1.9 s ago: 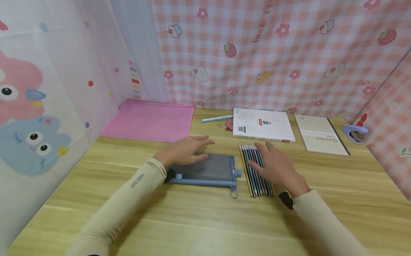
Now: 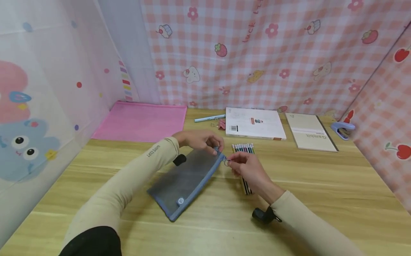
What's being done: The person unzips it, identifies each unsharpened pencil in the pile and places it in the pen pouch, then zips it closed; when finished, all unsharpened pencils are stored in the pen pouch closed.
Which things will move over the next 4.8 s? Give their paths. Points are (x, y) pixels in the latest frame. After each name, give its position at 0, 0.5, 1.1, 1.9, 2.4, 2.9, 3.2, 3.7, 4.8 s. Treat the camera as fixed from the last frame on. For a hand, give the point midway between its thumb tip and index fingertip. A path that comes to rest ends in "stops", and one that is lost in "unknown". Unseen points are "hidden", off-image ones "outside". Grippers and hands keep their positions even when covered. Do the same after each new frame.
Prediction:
blue-gray mesh zipper pouch: (186, 183) (199, 175) (197, 156) (200, 155) (201, 159) (206, 153) (204, 153) (195, 155) (198, 156)
yellow unsharpened pencil: (235, 162) (235, 162) (235, 162) (235, 162) (235, 162) (235, 162) (235, 162) (235, 162) (229, 143)
left hand: (217, 153) (215, 137) (196, 120) (204, 121) (206, 129) (206, 126) (205, 131) (203, 135) (206, 136)
right hand: (226, 159) (220, 141) (215, 174) (216, 172) (215, 176) (218, 172) (218, 167) (234, 160) (222, 129)

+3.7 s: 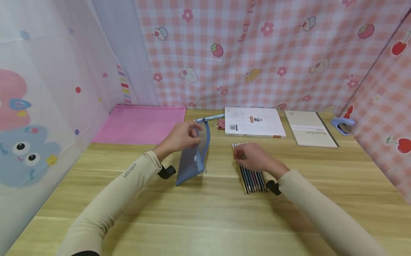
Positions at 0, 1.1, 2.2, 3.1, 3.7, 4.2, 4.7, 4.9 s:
blue-gray mesh zipper pouch: (194, 155) (196, 156) (202, 155) (201, 154) (202, 156) (205, 157) (206, 155) (207, 153)
yellow unsharpened pencil: (240, 171) (220, 144) hidden hidden hidden hidden hidden hidden
black striped unsharpened pencil: (242, 171) (242, 171) (242, 171) (240, 173) (230, 147) (217, 137) hidden hidden
left hand: (201, 135) (205, 136) (205, 133) (205, 134) (208, 138) (210, 136) stops
right hand: (233, 159) (220, 129) (223, 138) (232, 161) (225, 135) (214, 134) (230, 138) (239, 145)

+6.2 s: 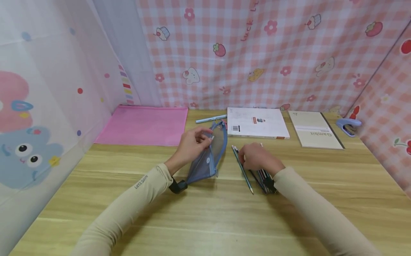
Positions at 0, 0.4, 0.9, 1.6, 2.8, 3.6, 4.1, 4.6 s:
dark blue striped unsharpened pencil: (252, 174) (244, 162) (227, 132) hidden hidden hidden hidden hidden
dark purple striped unsharpened pencil: (263, 170) (263, 170) (263, 170) (263, 170) (263, 170) (268, 171) (262, 161) (246, 137)
right hand: (243, 164) (234, 151) (225, 124) (216, 140) (254, 160) (260, 162) (252, 156) (241, 133)

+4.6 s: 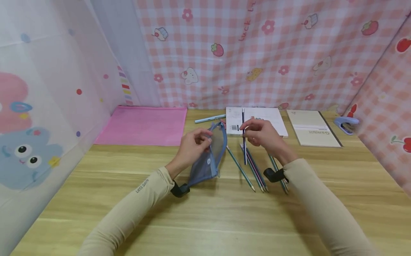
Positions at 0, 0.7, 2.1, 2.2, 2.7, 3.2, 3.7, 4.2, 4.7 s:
dark purple striped unsharpened pencil: (244, 137) (218, 138) hidden hidden hidden hidden hidden hidden hidden
yellow unsharpened pencil: (267, 161) (267, 161) (285, 168) (285, 168) (286, 172) (245, 138) (229, 124) hidden hidden
right hand: (239, 132) (215, 139) (270, 151) (273, 154) (273, 159) (241, 129) (230, 120) (213, 141) (222, 152)

